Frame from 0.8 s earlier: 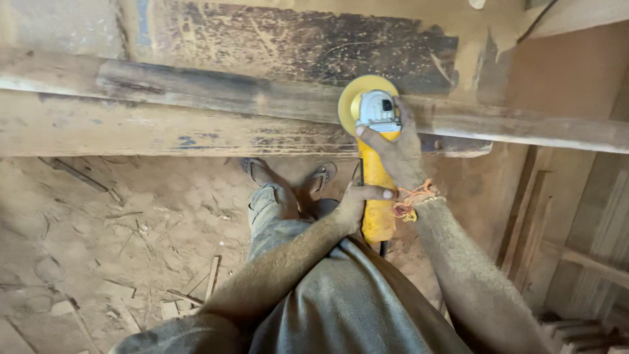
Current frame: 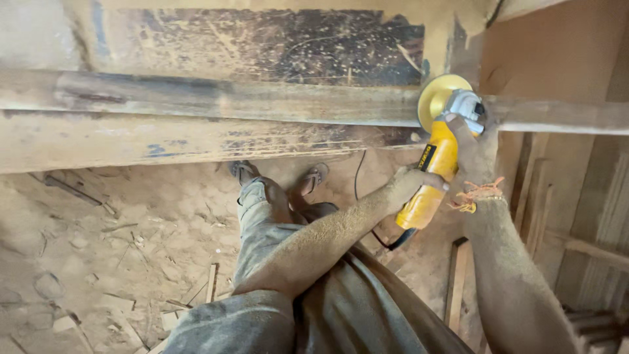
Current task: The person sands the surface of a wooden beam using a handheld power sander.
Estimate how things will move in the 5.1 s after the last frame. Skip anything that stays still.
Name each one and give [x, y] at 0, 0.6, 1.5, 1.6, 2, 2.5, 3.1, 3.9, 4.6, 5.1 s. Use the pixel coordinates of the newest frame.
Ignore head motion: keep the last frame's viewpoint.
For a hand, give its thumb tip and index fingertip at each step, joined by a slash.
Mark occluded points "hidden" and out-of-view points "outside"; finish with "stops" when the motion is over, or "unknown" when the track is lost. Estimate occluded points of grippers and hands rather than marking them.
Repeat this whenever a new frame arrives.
yellow handheld power sander: [439, 157] [332, 145] [104, 150] [109, 148] [101, 151] [127, 151] [293, 151] [239, 146] [45, 148] [61, 140]
long wooden beam: [167, 96] [167, 96] [167, 96] [167, 96] [297, 97] [322, 119] [378, 146] stops
left hand: [446, 187]/[446, 181] [342, 180]/[348, 178] [137, 184]/[151, 162] [137, 188]/[152, 168] [134, 191]/[152, 170] [158, 195]/[170, 172] [307, 190]/[315, 184] [261, 187]/[269, 169] [92, 179]/[110, 165] [110, 168]/[125, 161]
right hand: [451, 117]/[477, 101] [323, 109]/[341, 80] [76, 128]/[85, 62] [140, 130]/[164, 60] [250, 126]/[256, 74] [304, 146]/[317, 98] [269, 126]/[293, 85] [212, 118]/[221, 84] outside outside

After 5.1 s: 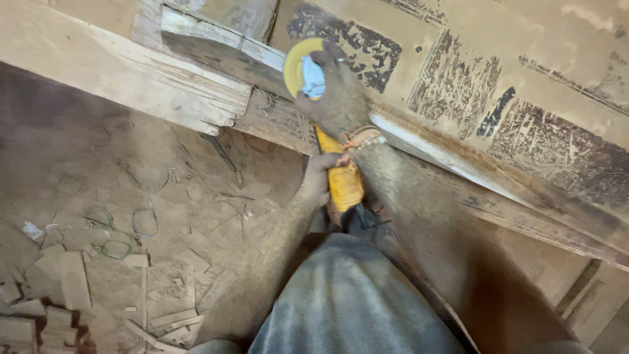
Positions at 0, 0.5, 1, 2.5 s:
yellow handheld power sander: [327, 128] [393, 163] [432, 178] [540, 233]
left hand: [342, 160]/[349, 157] [400, 196]/[406, 189] [431, 212]/[437, 208] [534, 268]/[531, 259]
right hand: [300, 100]/[317, 59] [378, 131]/[399, 100] [425, 148]/[450, 121] [547, 202]/[577, 184]

